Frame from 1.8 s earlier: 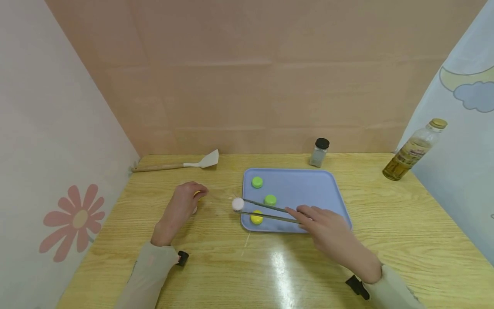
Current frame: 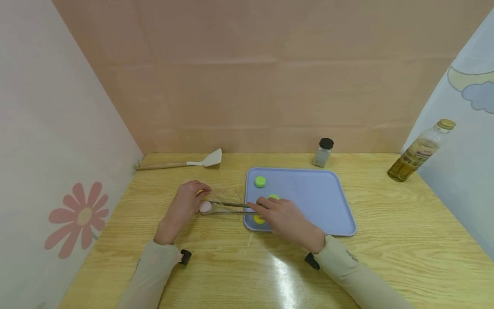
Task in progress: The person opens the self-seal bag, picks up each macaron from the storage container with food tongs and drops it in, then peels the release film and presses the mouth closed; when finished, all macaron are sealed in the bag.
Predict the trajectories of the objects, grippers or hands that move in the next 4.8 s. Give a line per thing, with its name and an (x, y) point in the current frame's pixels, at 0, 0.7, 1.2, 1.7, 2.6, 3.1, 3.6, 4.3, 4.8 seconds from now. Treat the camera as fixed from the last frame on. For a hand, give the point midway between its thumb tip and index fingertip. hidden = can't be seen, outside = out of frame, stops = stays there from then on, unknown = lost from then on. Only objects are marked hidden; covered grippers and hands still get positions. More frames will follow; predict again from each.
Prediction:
metal food tongs: (247, 209) (260, 210) (288, 217) (309, 227) (314, 231) (308, 230) (308, 230) (303, 225) (287, 217)
yellow macaron: (259, 219) (259, 219) (259, 219) (259, 219) (259, 219) (259, 219) (260, 217) (255, 209) (240, 205)
right hand: (257, 213) (274, 215) (303, 223) (328, 236) (330, 239) (323, 236) (323, 237) (320, 230) (305, 221)

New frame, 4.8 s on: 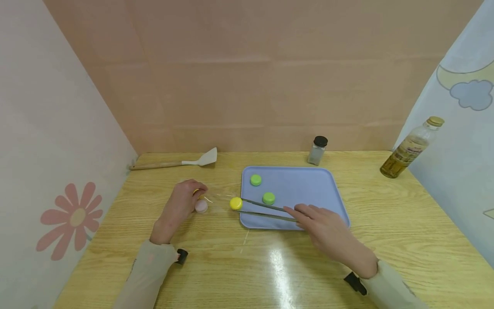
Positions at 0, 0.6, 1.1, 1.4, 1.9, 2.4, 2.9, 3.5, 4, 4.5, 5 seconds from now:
metal food tongs: (283, 214) (263, 207) (250, 202) (245, 201) (245, 201) (254, 203) (275, 209) (313, 219) (329, 224) (324, 222) (316, 219)
yellow macaron: (236, 203) (219, 199) (211, 196) (207, 195) stops
right hand: (301, 217) (276, 210) (264, 205) (258, 203) (256, 205) (269, 207) (291, 215) (329, 228) (345, 234) (340, 231) (327, 227)

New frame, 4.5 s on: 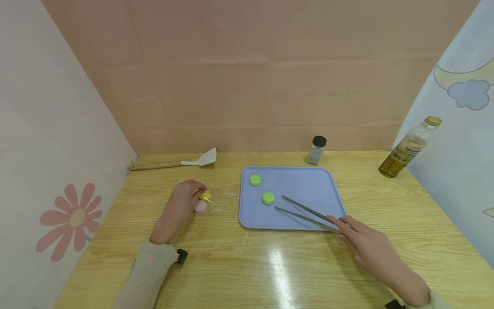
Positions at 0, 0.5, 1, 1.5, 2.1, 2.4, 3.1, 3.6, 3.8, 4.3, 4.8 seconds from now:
metal food tongs: (323, 221) (315, 218) (312, 217) (313, 217) (292, 217) (282, 214) (260, 204) (256, 203) (257, 203) (269, 206) (302, 207)
green macaron: (268, 198) (268, 198) (268, 199) (266, 198) (244, 203) (236, 203) (218, 197) stops
right hand: (339, 230) (327, 227) (325, 225) (322, 222) (301, 220) (296, 218) (271, 208) (268, 206) (269, 206) (283, 210) (314, 213)

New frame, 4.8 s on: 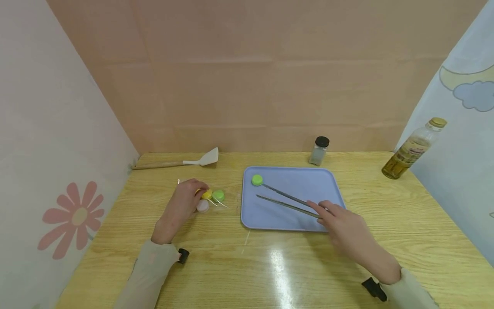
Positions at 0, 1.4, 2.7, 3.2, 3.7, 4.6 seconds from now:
metal food tongs: (305, 208) (305, 199) (298, 193) (298, 204) (279, 210) (260, 208)
green macaron: (257, 179) (257, 179) (256, 180) (251, 191) (233, 201) (217, 205)
right hand: (317, 214) (315, 205) (306, 199) (306, 209) (289, 215) (270, 211)

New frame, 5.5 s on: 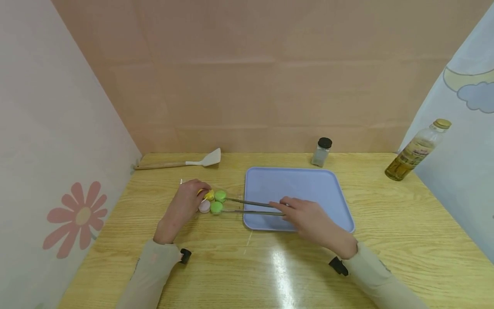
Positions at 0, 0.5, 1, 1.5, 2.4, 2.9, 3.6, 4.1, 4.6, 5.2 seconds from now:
metal food tongs: (269, 209) (302, 211) (353, 210) (397, 212) (393, 217) (403, 211) stops
left hand: (211, 193) (211, 194) (210, 194) (210, 194) (210, 194) (211, 195) (218, 196) (219, 188) (229, 181) (238, 185)
right hand: (280, 214) (310, 214) (361, 219) (406, 221) (405, 230) (367, 217) (276, 229) (250, 234) (229, 232) (225, 220)

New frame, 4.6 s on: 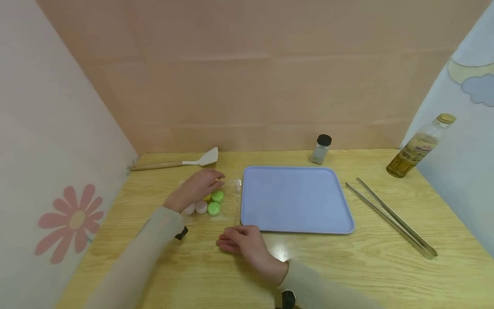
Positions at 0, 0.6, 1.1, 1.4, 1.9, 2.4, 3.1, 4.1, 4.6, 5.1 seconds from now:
clear self-seal bag: (212, 202) (213, 202) (212, 202) (212, 202) (229, 204) (246, 200) (264, 207) (269, 220) stops
pink macaron: (201, 207) (201, 207) (203, 209) (207, 211) (227, 218) (251, 216) (271, 223) (281, 241) stops
yellow macaron: (208, 197) (208, 197) (206, 197) (207, 198) (222, 205) (237, 209) (258, 224) (268, 239) stops
green macaron: (218, 196) (218, 196) (218, 198) (218, 194) (226, 195) (240, 197) (255, 209) (262, 223) (266, 222) (266, 224)
green macaron: (213, 209) (213, 209) (216, 209) (217, 207) (234, 205) (255, 205) (271, 212) (280, 227) stops
pink macaron: (188, 209) (190, 210) (191, 211) (195, 216) (223, 223) (247, 222) (269, 230) (277, 250) stops
yellow macaron: hidden hidden (195, 199) (198, 202) (218, 201) (231, 210) (247, 224) (256, 242) stops
left hand: (226, 182) (235, 185) (229, 182) (224, 175) (220, 173) (220, 173) (226, 192) (246, 202) (249, 206) (250, 206)
right hand: (226, 234) (221, 221) (224, 222) (225, 220) (245, 217) (275, 196) (290, 196) (296, 206) (299, 200) (304, 199)

